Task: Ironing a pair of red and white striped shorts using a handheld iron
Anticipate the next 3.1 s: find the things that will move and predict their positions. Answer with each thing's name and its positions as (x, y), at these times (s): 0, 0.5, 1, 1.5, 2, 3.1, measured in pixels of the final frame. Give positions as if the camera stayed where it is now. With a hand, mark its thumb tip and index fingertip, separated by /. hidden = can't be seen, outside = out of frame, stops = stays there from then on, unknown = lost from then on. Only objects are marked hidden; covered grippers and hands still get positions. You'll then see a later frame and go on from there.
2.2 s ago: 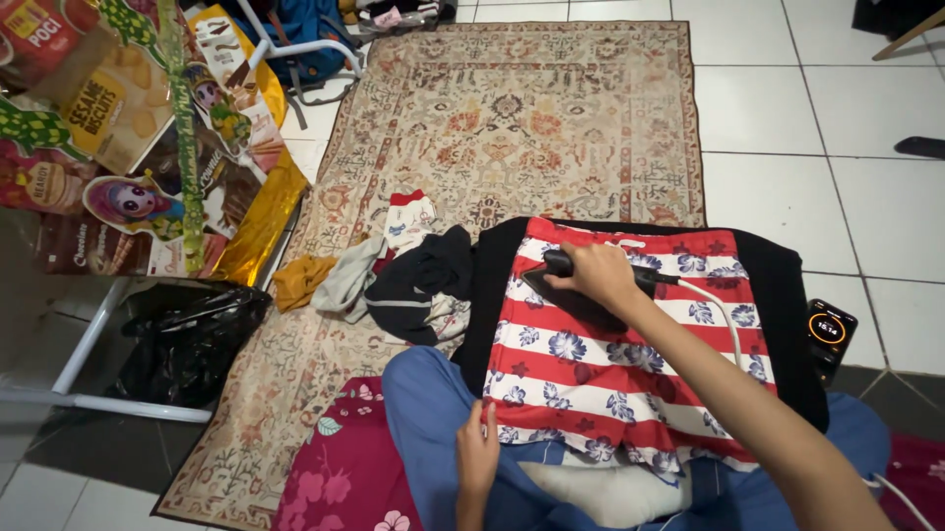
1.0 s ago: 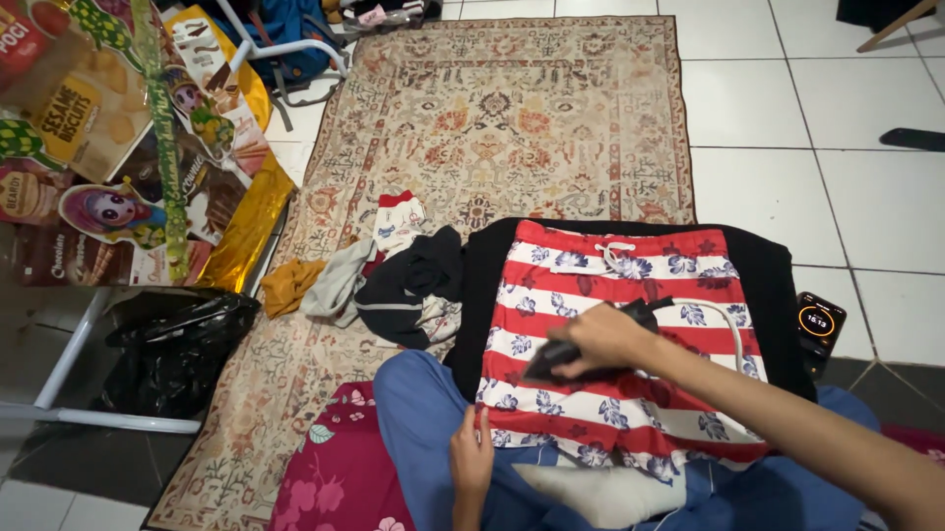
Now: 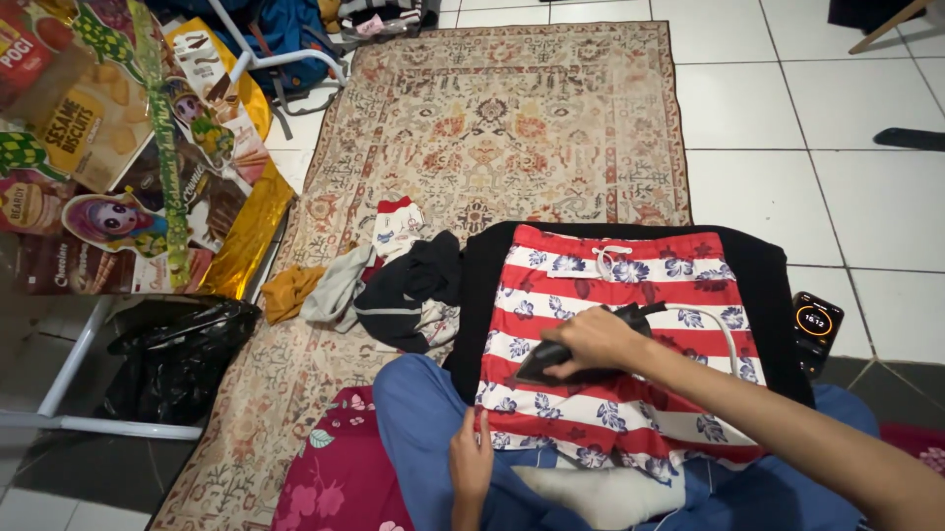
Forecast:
black corded clothes iron: (579, 350) (586, 305) (588, 322) (590, 327) (587, 300) (580, 324)
right hand: (545, 369)/(556, 346) (550, 309)/(559, 284) (551, 325)/(564, 300) (555, 339)/(560, 312) (547, 292)/(573, 262) (541, 334)/(554, 312)

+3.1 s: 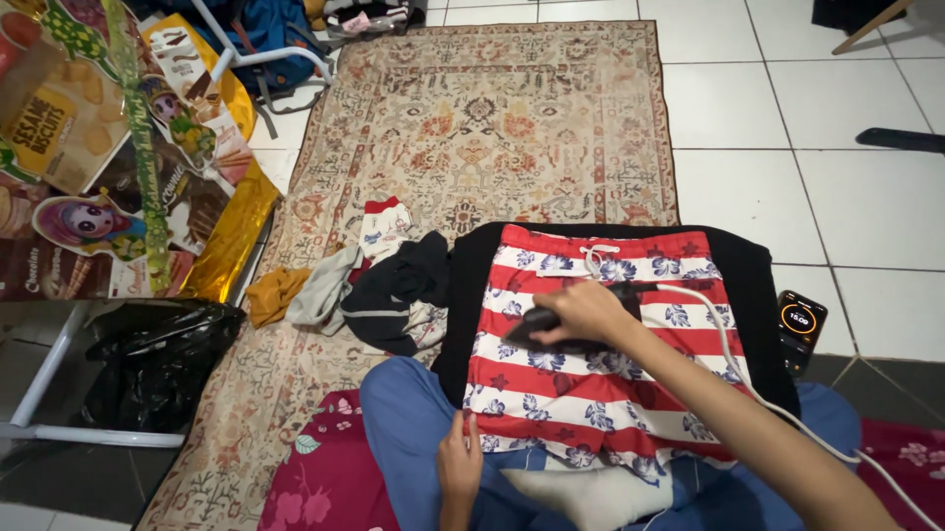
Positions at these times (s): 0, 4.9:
black corded clothes iron: (571, 323) (630, 304)
right hand: (532, 334)/(545, 312) (597, 291)/(615, 269)

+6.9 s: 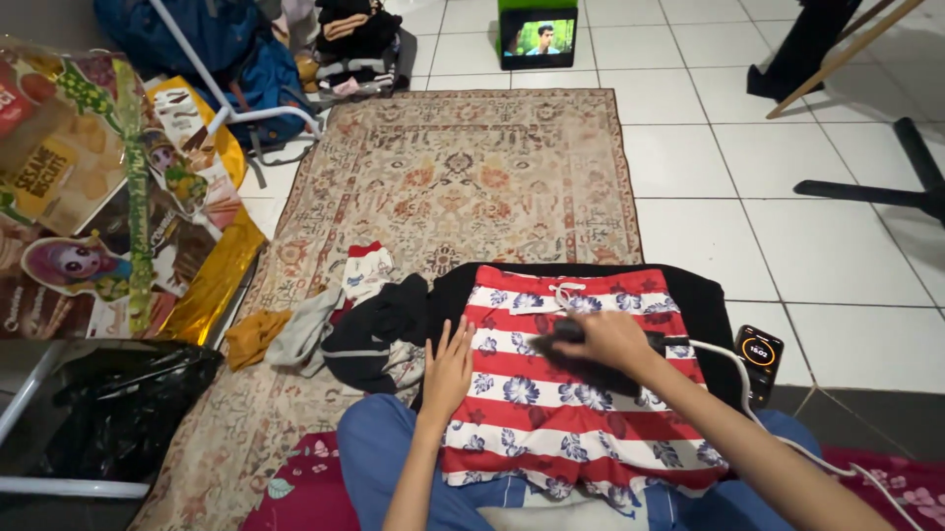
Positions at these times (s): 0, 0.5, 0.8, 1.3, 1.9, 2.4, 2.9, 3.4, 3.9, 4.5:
black corded clothes iron: (594, 353) (593, 391) (593, 358) (613, 382) (652, 348) (641, 406) (658, 373) (655, 369) (649, 390) (676, 366)
right hand: (563, 351)/(570, 323) (568, 408)/(559, 373) (563, 368)/(567, 336) (580, 387)/(586, 355) (616, 323)/(644, 304) (609, 392)/(623, 366) (623, 353)/(648, 335) (621, 349)/(651, 334) (620, 380)/(634, 352) (644, 342)/(669, 326)

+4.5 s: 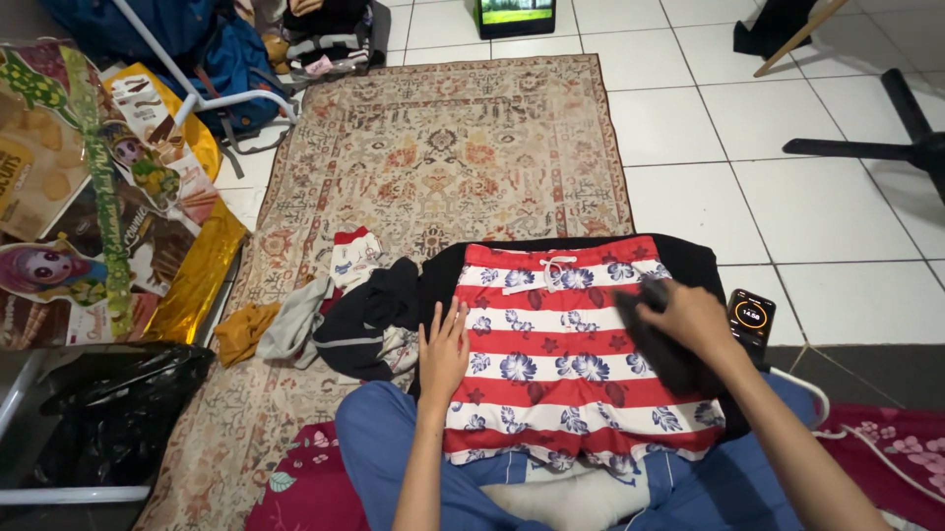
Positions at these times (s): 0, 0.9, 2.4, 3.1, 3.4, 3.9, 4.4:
black corded clothes iron: (667, 335) (600, 332) (543, 310) (536, 306) (532, 307) (538, 341) (573, 295)
left hand: (463, 334)/(467, 304) (462, 334)/(465, 304) (458, 409)/(442, 374) (452, 419)/(444, 382) stops
right hand: (635, 313)/(660, 295) (571, 338)/(571, 305) (511, 312)/(521, 290) (502, 309)/(515, 288) (497, 313)/(507, 287) (508, 348)/(514, 333) (544, 293)/(550, 263)

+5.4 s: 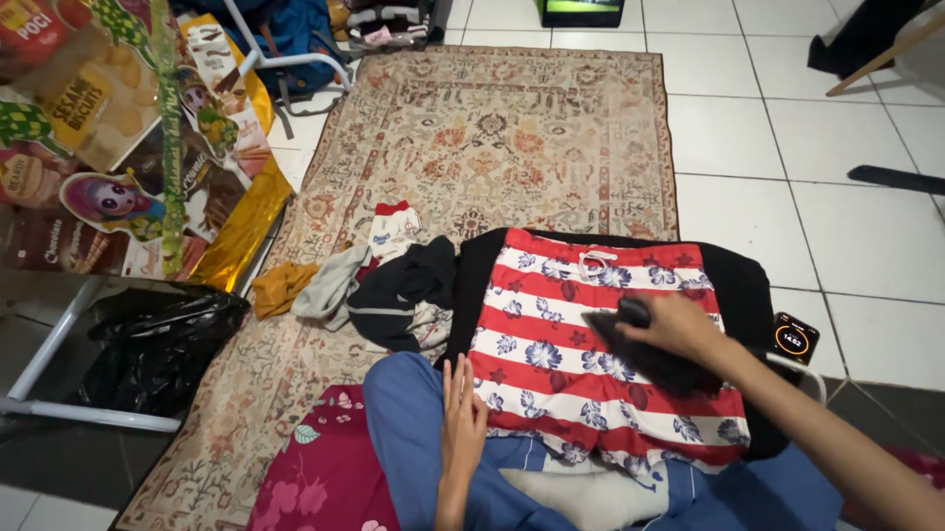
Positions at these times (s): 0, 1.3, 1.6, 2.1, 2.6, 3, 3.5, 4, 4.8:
black corded clothes iron: (656, 342) (674, 330) (642, 357) (580, 303) (569, 334) (571, 306) (552, 309) (573, 352) (619, 358)
right hand: (618, 330)/(631, 309) (640, 305)/(668, 288) (608, 358)/(614, 330) (546, 301)/(561, 273) (531, 338)/(532, 315) (536, 310)/(546, 288) (515, 312)/(527, 288) (539, 362)/(537, 335) (588, 365)/(590, 339)

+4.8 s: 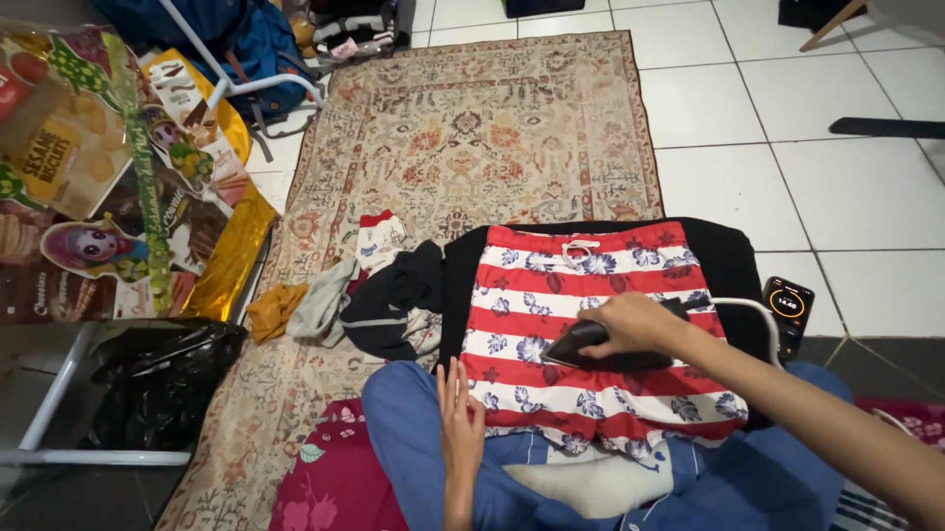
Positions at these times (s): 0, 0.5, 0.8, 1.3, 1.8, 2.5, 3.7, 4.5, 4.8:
black corded clothes iron: (613, 341) (661, 307) (654, 360) (674, 316) (641, 317) (620, 315) (614, 316) (612, 309) (614, 295)
right hand: (582, 352)/(582, 325) (624, 298)/(638, 274) (625, 364)/(629, 336) (636, 296)/(655, 276) (604, 311)/(614, 286) (579, 305)/(593, 276) (579, 319)/(583, 284) (574, 307)/(585, 274) (575, 285)/(595, 260)

